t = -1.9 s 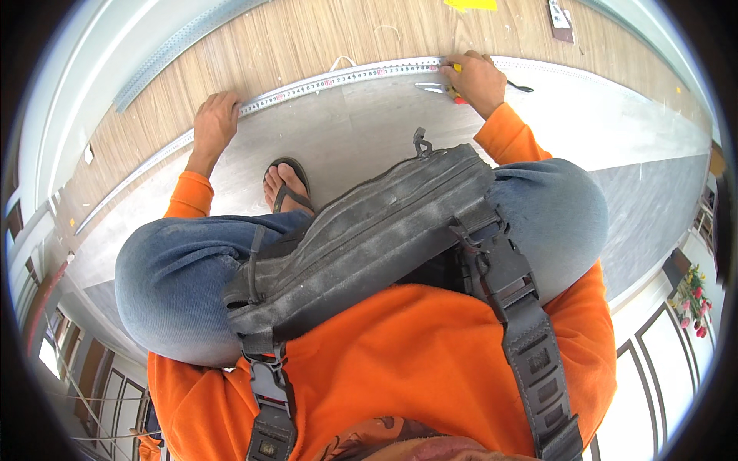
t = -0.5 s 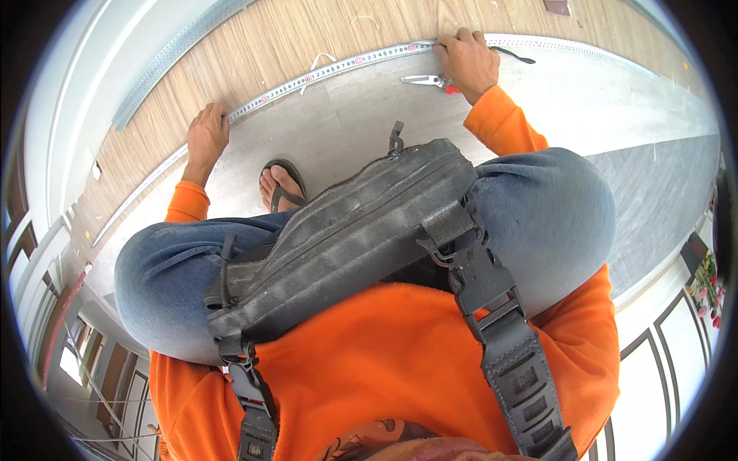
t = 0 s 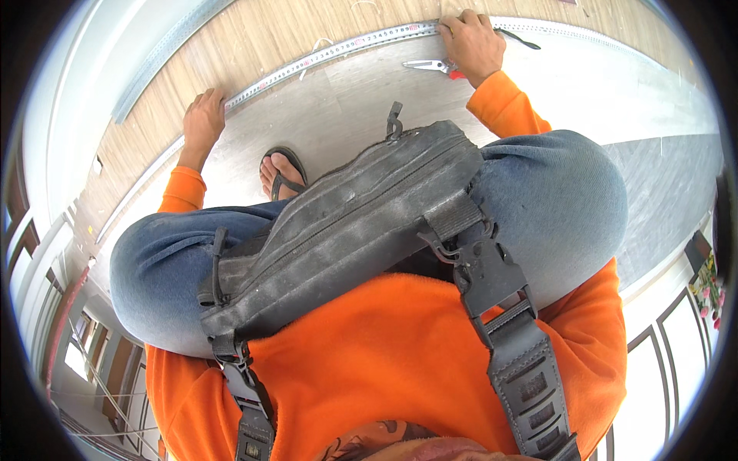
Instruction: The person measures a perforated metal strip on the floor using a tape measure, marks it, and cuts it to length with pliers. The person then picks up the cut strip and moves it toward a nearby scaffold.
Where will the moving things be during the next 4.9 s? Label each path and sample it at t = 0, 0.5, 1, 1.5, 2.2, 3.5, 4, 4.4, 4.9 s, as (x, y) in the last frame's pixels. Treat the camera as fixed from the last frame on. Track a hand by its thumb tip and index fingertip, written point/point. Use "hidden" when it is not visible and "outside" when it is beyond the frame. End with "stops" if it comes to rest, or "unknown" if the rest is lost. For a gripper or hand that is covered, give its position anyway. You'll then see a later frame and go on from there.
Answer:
white perforated metal strip: (344, 47) (344, 47) (344, 47) (344, 47) (344, 47) (399, 15) (402, 13) (404, 12) (395, 4)
yellow tape measure: (461, 31) (460, 32) (463, 29) (436, 25) hidden (466, 21) (468, 23) (474, 46) (449, 167)
left hand: (222, 101)/(220, 96) (222, 102)/(220, 97) (218, 85)/(221, 75) (384, 33)/(381, 29) (388, 40)/(385, 26) (388, 14)/(371, 17) (395, 18)/(363, 23) (395, 27)/(360, 31) (387, 13)/(353, 23)
right hand: (441, 27)/(447, 22) (441, 27)/(447, 23) (441, 25)/(444, 19) (441, 21)/(447, 15) (447, 22)/(448, 18) (430, 17)/(432, 11) (433, 24)/(434, 18) (435, 45)/(436, 42) (404, 164)/(400, 166)

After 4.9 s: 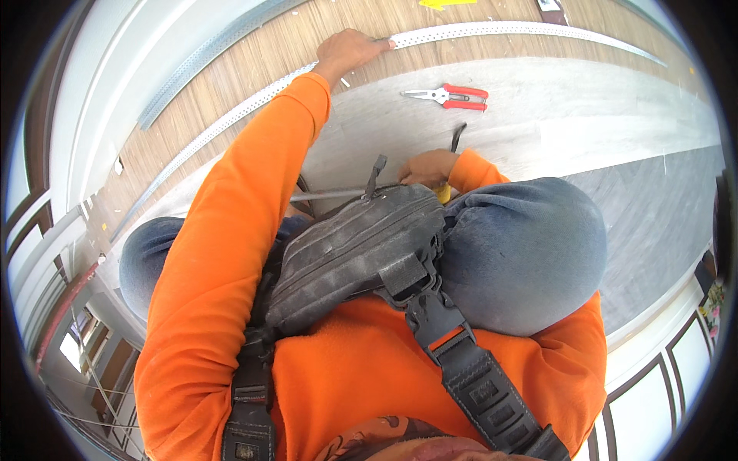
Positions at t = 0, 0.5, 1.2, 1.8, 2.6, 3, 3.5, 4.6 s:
white perforated metal strip: (401, 39) (395, 28) (397, 25) (403, 35) (399, 47) (421, 40) (416, 40) (307, 67)
yellow tape measure: (442, 190) (463, 180) (470, 171) (514, 146) stops
red-handled cutting pliers: (446, 96) (446, 96) (446, 96) (443, 96) (516, 78) (493, 166) hidden (416, 12)
left hand: (393, 48)/(363, 57) (388, 36)/(360, 46) (390, 34)/(362, 47) (398, 42)/(369, 53) (395, 51)/(367, 64) (416, 48)/(385, 63) (411, 47)/(381, 62) (410, 31)/(378, 39)
right hand: (405, 189)/(402, 192) (440, 172)/(441, 175) (469, 169)/(465, 144) (451, 108)/(447, 83) (521, 59)/(507, 56) (493, 158)/(481, 164) (526, 211)/(515, 207) outside

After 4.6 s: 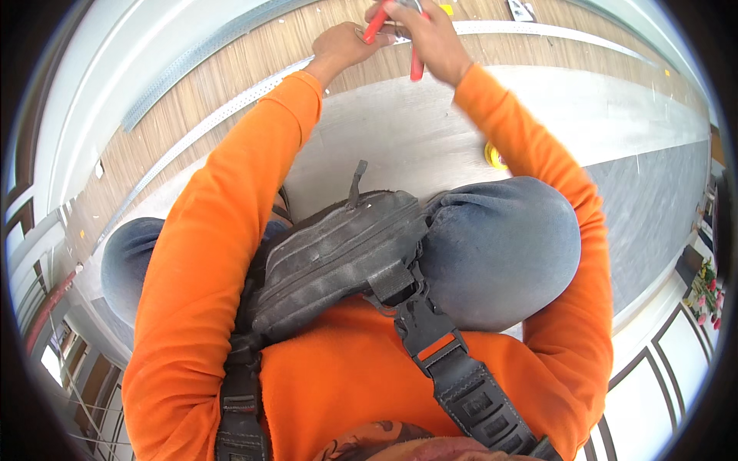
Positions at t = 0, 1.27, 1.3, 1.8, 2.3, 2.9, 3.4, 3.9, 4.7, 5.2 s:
white perforated metal strip: (294, 71) (413, 32) (423, 31) (407, 26) (406, 31) (404, 43) (404, 48) stops
red-handled cutting pliers: (404, 21) (350, 20) (356, 12) (440, 151) (441, 107) (424, 86) stops
left hand: (394, 42)/(363, 48) (390, 38)/(373, 51) (393, 39)/(375, 52) (401, 34)/(370, 46) (398, 41)/(377, 51) (398, 49)/(383, 55) (401, 54)/(381, 62) (402, 55)/(382, 63) stops
right hand: (391, 4)/(376, 1) (339, 21)/(336, 9) (340, 17)/(336, 5) (425, 149)/(430, 152) (427, 119)/(425, 106) (409, 83)/(411, 94) stops

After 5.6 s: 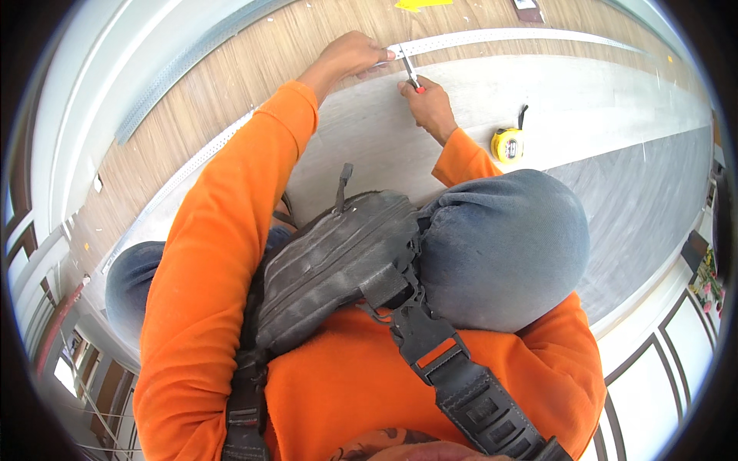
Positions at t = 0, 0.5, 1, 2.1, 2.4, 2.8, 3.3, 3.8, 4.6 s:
white perforated metal strip: (397, 51) (401, 51) (402, 52) (400, 63) (411, 64) (415, 57) (415, 57) (413, 59) (409, 59)
red-handled cutting pliers: (415, 84) (417, 87) (418, 88) (427, 105) (429, 105) (433, 99) (436, 97) (433, 98) (430, 96)
left hand: (398, 55)/(381, 65) (400, 57)/(381, 66) (400, 59)/(382, 68) (397, 84)/(387, 67) (410, 72)/(392, 75) (418, 75)/(400, 72) (412, 73)/(395, 70) stops
right hand: (403, 85)/(409, 96) (402, 90)/(410, 109) (405, 88)/(409, 108) (417, 114)/(416, 122) (414, 112)/(411, 113) (416, 102)/(415, 101) (417, 96)/(422, 103) (415, 96)/(419, 103) (411, 96)/(415, 102)

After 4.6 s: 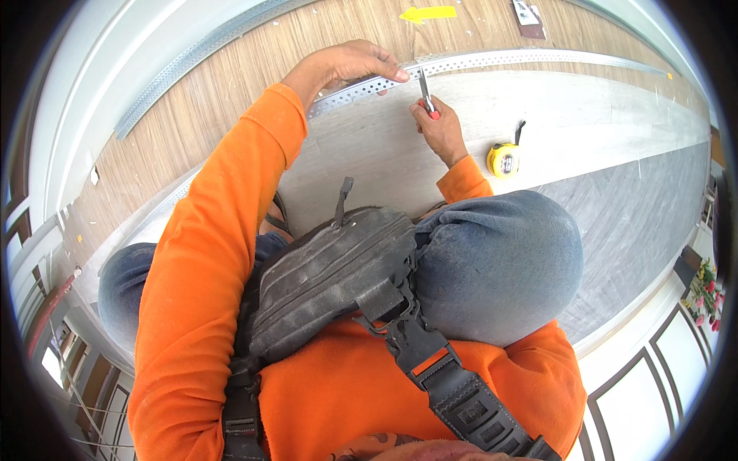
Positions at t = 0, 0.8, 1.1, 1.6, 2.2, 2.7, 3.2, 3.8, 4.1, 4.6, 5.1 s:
white perforated metal strip: (412, 70) (413, 70) (414, 70) (413, 70) (413, 70) (405, 76) (408, 70) (404, 69) (403, 71) (402, 72) (397, 73)
left hand: (411, 83)/(394, 78) (413, 83)/(398, 79) (414, 83)/(397, 78) (412, 84)/(396, 78) (413, 83)/(397, 78) (410, 70)/(397, 82) (407, 85)/(395, 71) (393, 86)/(391, 73) (390, 85)/(388, 72) (387, 83)/(388, 73) (393, 91)/(389, 70)
right hand: (412, 107)/(415, 113) (414, 107)/(418, 114) (413, 108)/(418, 114) (414, 107)/(418, 114) (415, 105)/(420, 116) (417, 110)/(420, 120) (411, 123)/(412, 127) (415, 122)/(413, 125) (412, 124)/(412, 130) (420, 126)/(420, 138) (415, 132)/(418, 147)

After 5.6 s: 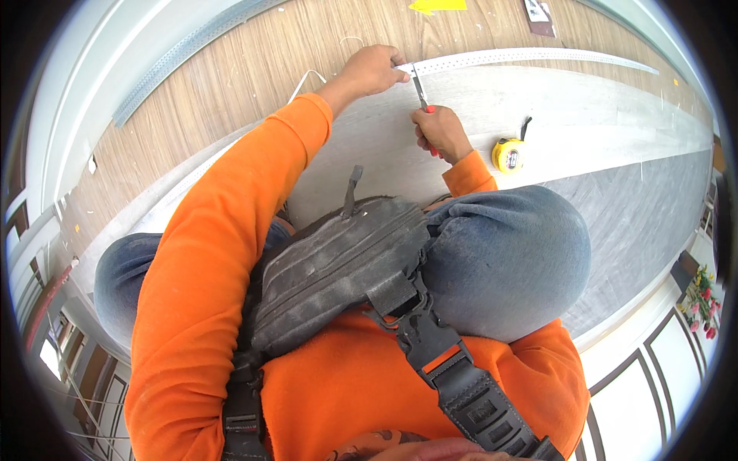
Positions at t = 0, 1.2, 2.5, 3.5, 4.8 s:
white perforated metal strip: (408, 70) (411, 62) (414, 64) stops
left hand: (407, 76)/(399, 66) (403, 69)/(398, 64) (402, 68)/(396, 64) (410, 71)/(405, 79) (413, 72)/(401, 82)
right hand: (417, 115)/(419, 134) (420, 106)/(416, 111) (412, 101)/(418, 110) (414, 106)/(414, 105) (412, 114)/(410, 116)

